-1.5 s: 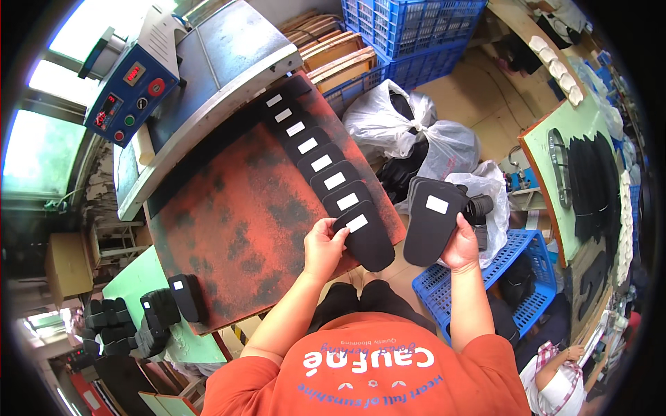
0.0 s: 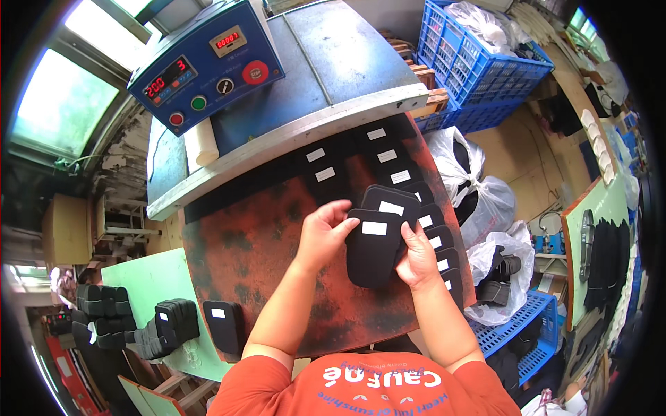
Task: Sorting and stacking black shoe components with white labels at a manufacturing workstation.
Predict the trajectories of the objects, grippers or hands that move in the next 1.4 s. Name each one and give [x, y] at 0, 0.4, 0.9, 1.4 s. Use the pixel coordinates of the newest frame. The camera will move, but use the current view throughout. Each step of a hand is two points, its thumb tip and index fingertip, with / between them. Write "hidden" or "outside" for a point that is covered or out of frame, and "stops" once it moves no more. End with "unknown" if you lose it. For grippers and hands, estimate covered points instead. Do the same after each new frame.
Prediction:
stack of black shoe pieces: [393, 216] [393, 230] [402, 234] [394, 254]
black shoe piece with white label: [371, 248] [342, 214] stops
black shoe piece with white label: hidden [387, 238] [350, 234] [347, 220]
black shoe piece with white label: hidden hidden [387, 250] [360, 257]
left hand: [344, 214]/[339, 201] [325, 203]/[316, 192] [338, 230]/[331, 218] [350, 248]/[341, 232]
right hand: [413, 221]/[399, 207] [416, 224]/[409, 208] [420, 231]/[410, 216] [421, 242]/[409, 230]

